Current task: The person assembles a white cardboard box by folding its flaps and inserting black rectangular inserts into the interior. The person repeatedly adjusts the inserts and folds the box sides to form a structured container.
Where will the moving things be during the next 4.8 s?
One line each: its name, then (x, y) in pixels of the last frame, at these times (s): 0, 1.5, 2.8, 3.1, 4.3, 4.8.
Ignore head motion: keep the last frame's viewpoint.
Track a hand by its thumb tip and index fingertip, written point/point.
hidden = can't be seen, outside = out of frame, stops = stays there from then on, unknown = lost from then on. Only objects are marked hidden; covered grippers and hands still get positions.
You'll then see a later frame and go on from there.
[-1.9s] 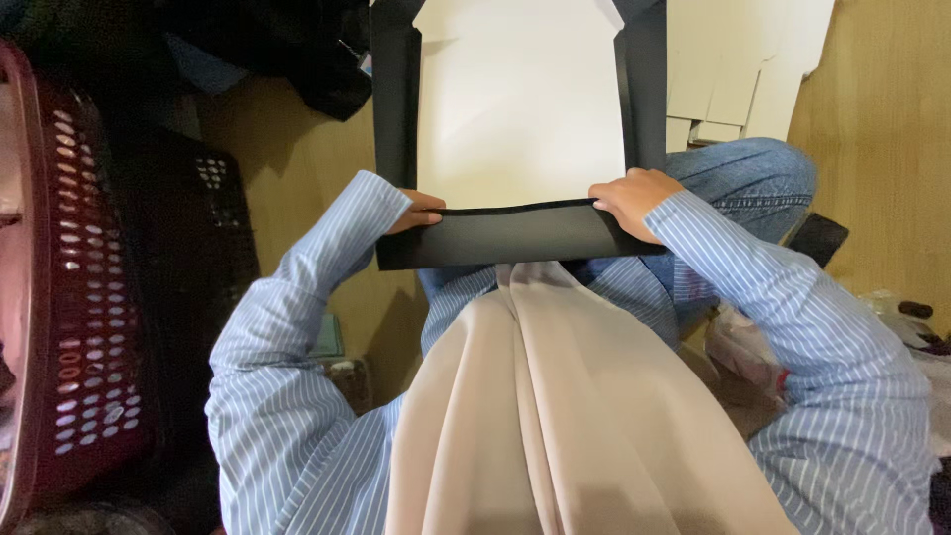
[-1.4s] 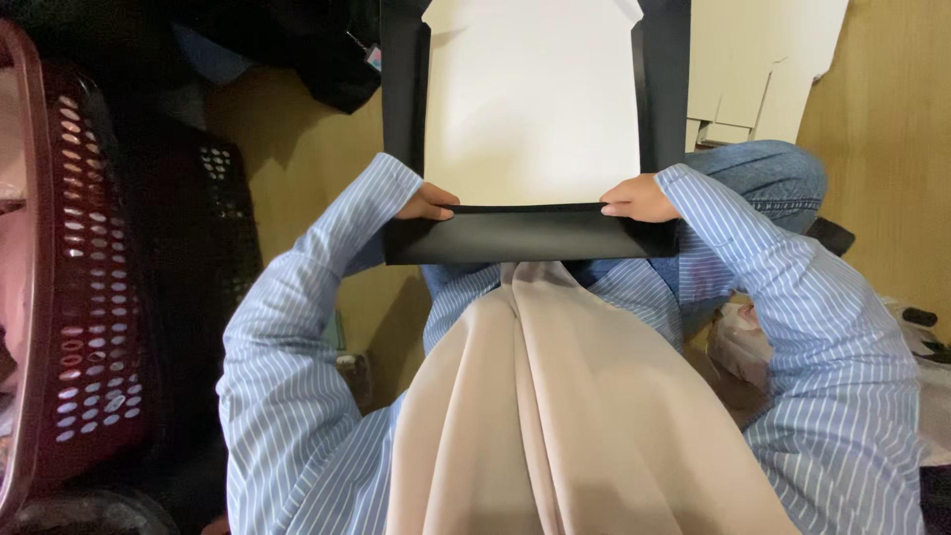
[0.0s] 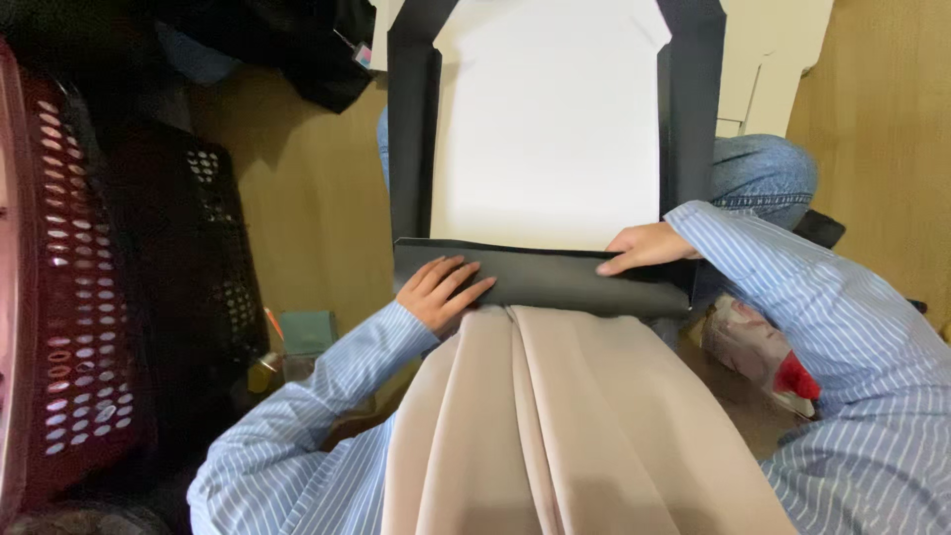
left hand: (468, 298)/(487, 276) (470, 289)/(467, 257) (428, 274)/(434, 263) (426, 274)/(434, 261) (417, 269)/(414, 264) (425, 266)/(426, 260)
right hand: (602, 267)/(605, 276) (535, 286)/(532, 248) (646, 272)/(639, 260) (652, 257)/(640, 254) (650, 255)/(635, 252) (642, 271)/(624, 256)

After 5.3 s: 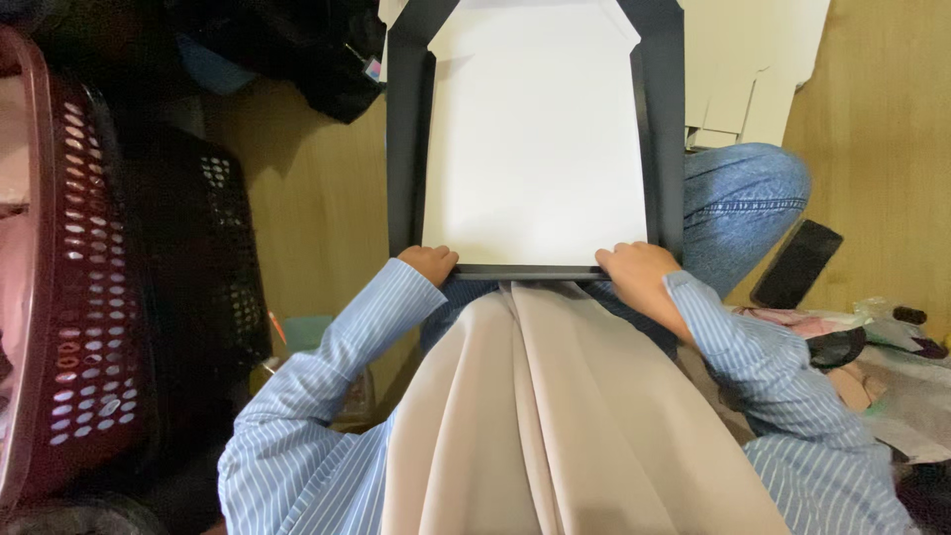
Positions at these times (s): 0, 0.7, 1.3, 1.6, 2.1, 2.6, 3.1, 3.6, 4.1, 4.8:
black and white cardboard box: (535, 158) (529, 159) (532, 161) (540, 157) (633, 130) (625, 155) (564, 172) (531, 167) (518, 140) (517, 143)
left hand: (446, 270)/(448, 261) (502, 277)/(511, 270) (506, 277)/(512, 271) (500, 277)/(506, 265) (437, 156)/(456, 113) (546, 283)/(549, 218) (449, 226)/(448, 205) (520, 321)/(508, 278) (466, 234)/(447, 233) (436, 237)/(426, 219)
right hand: (616, 277)/(608, 265) (585, 286)/(581, 278) (701, 209)/(663, 186) (692, 161)/(671, 152) (642, 214)/(654, 184) (594, 267)/(575, 250) (770, 217)/(747, 181) (707, 189)/(697, 190) (709, 183)/(694, 182) (547, 294)/(530, 277)

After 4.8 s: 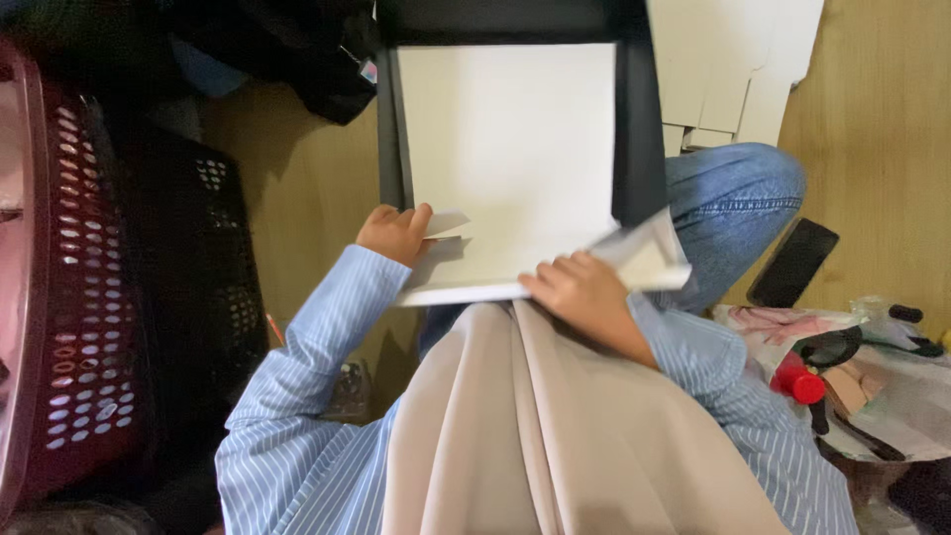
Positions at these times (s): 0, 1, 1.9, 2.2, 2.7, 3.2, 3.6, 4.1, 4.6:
black and white cardboard box: (510, 146) (511, 139) (520, 119) (520, 117) (471, 125) (473, 122) (477, 125) (490, 120) (552, 157)
left hand: (430, 240)/(421, 222) (450, 243)/(441, 209) (504, 274)/(514, 252) (450, 241)/(465, 204) (492, 215)/(511, 179) (496, 291)/(518, 259) (358, 148)/(370, 112) (369, 179)/(367, 166) (431, 240)/(449, 225)
right hand: (540, 296)/(523, 279) (704, 225)/(702, 227) (728, 107)/(709, 70) (728, 104)/(719, 74) (598, 207)/(593, 204) (585, 205)/(591, 198) (574, 205)/(562, 176) (609, 195)/(585, 184) (669, 258)/(647, 242)

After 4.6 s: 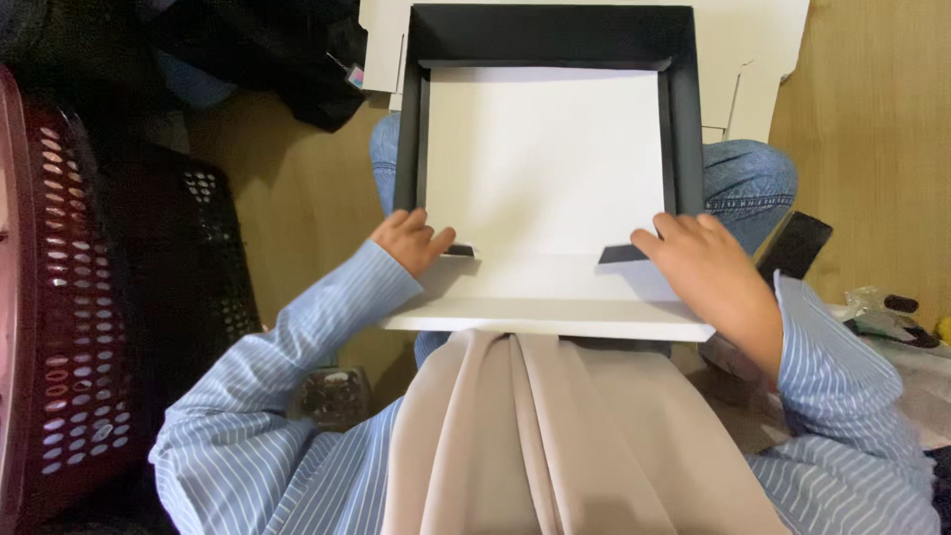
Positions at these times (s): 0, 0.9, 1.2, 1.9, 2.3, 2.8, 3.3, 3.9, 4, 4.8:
black and white cardboard box: (544, 160) (544, 157) (544, 150) (538, 131) (539, 133) (544, 157) (546, 175) (551, 172) (558, 171) (539, 166)
left hand: (426, 248)/(443, 231) (451, 275)/(455, 246) (461, 337)/(470, 266) (455, 208)/(454, 207) (456, 223)/(465, 209) (454, 253)/(468, 252) (434, 280)/(453, 264) (453, 298)/(460, 257) (448, 295)/(457, 247) (430, 286)/(434, 268)
right hand: (664, 258)/(642, 242) (647, 269)/(637, 250) (619, 344)/(630, 267) (626, 211)/(635, 213) (618, 219)/(619, 229) (605, 257)/(596, 268) (602, 296)/(616, 302) (613, 286)/(616, 265) (614, 284)/(618, 260) (645, 288)/(634, 272)

